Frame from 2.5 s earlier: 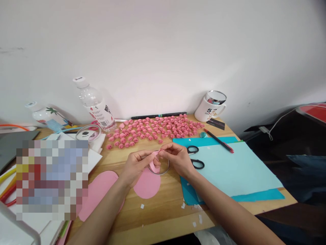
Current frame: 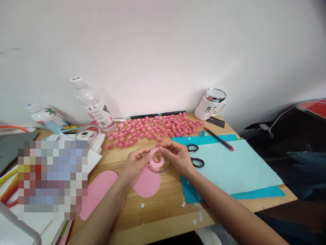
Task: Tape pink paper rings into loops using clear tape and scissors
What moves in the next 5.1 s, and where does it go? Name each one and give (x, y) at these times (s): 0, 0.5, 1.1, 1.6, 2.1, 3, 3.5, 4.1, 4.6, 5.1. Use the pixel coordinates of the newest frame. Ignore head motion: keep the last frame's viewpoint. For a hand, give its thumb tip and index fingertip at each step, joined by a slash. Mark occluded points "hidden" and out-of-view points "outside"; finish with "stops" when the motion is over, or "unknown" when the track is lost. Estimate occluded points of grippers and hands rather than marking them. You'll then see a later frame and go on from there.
left hand: (154, 153)/(159, 153) (156, 155)/(159, 158) (157, 155)/(158, 156) (155, 155)/(157, 151) (158, 157)/(158, 152) (159, 158)/(158, 156) (158, 156)/(158, 157) (159, 157)/(158, 162) (157, 155)/(156, 160) (157, 156)/(157, 162)
right hand: (161, 150)/(160, 147) (161, 151)/(163, 148) (160, 153)/(164, 151) (161, 150)/(161, 146) (160, 152)/(162, 149) (159, 156)/(162, 153) (159, 154)/(161, 152) (159, 159)/(162, 156) (158, 157)/(157, 154) (157, 160)/(159, 157)

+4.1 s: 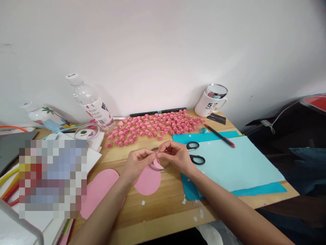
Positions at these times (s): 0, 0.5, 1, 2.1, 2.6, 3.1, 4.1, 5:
left hand: (159, 155)/(158, 160) (157, 153)/(155, 158) (157, 153)/(157, 160) (151, 149)/(150, 150) (154, 151)/(153, 150) (159, 155)/(157, 154) stops
right hand: (158, 157)/(161, 154) (158, 155)/(157, 152) (157, 158)/(159, 155) (154, 158)/(157, 154) (159, 151)/(160, 149) (159, 150)/(163, 149) (158, 151)/(157, 152) (161, 152)/(155, 152)

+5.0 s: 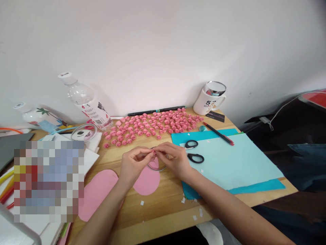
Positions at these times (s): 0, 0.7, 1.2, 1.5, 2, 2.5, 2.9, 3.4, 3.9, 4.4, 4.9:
pink paper spiral strip / rose: (154, 154) (155, 156) (155, 156) (155, 153) (153, 153) (153, 152) (153, 151) (154, 153) (150, 151) (148, 149) (138, 144)
thin tape roll: (157, 159) (157, 159) (157, 159) (157, 159) (157, 159) (157, 159) (157, 159) (157, 159) (154, 159) (150, 157) (146, 158)
left hand: (155, 155)/(154, 153) (154, 157)/(156, 156) (154, 156)/(156, 154) (154, 156)/(155, 150) (155, 155)/(155, 149) (154, 154)/(154, 149) (155, 155)/(154, 146) (154, 156)/(158, 151) (146, 154)/(153, 148) (148, 152)/(151, 147) (138, 148)/(136, 139)
right hand: (159, 152)/(153, 152) (161, 154)/(158, 158) (159, 154)/(156, 156) (159, 153)/(158, 156) (157, 156)/(157, 159) (156, 155)/(158, 159) (157, 155)/(158, 158) (156, 155)/(157, 158) (161, 168)/(159, 169) (155, 161)/(151, 159) (186, 146)/(176, 142)

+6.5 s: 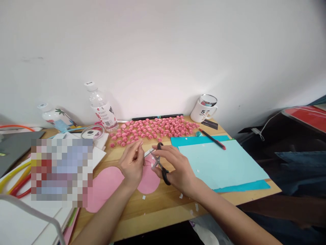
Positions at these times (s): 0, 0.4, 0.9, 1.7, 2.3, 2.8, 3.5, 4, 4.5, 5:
pink paper spiral strip / rose: (141, 143) (140, 142) (141, 143) (156, 153) (154, 148) stops
thin tape roll: (147, 153) (146, 152) (147, 153) (149, 159) stops
black-handled scissors: (159, 162) (166, 158) (163, 156) (184, 157) stops
left hand: (141, 148)/(143, 141) (139, 148)/(140, 141) (140, 149)/(142, 142) (156, 156)/(162, 153) (155, 149)/(155, 145) (155, 150)/(155, 146) stops
right hand: (156, 165)/(153, 155) (161, 167)/(162, 155) (157, 164)/(162, 159) (187, 150)/(182, 150) (176, 152)/(176, 154) (177, 152)/(177, 155) (178, 154)/(177, 157) (178, 154)/(178, 158) (160, 148)/(163, 154) (160, 149)/(160, 153)

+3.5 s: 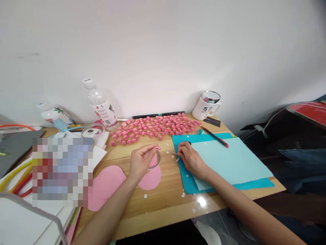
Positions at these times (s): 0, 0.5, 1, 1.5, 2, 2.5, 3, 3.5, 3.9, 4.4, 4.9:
right hand: (180, 153)/(179, 156) (180, 153)/(180, 157) (162, 147)/(165, 152) (161, 148)/(161, 152) (156, 147)/(164, 143) (158, 146)/(162, 146) (158, 145)/(158, 148) stops

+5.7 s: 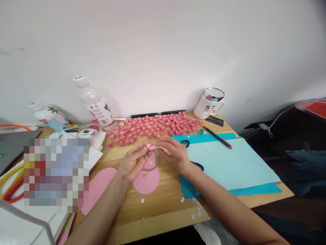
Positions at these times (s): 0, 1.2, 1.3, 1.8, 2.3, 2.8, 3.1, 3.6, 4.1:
pink paper spiral strip / rose: (150, 147) (155, 150) (157, 151) (152, 150) (149, 149) (149, 149) (148, 148) (150, 147) (150, 150)
left hand: (148, 147)/(149, 143) (156, 153)/(156, 148) (159, 154)/(157, 148) (154, 151)/(152, 147) (151, 149)/(149, 145) (150, 149)/(148, 145) (151, 150)/(148, 144) (142, 141)/(151, 143) (147, 144)/(154, 145)

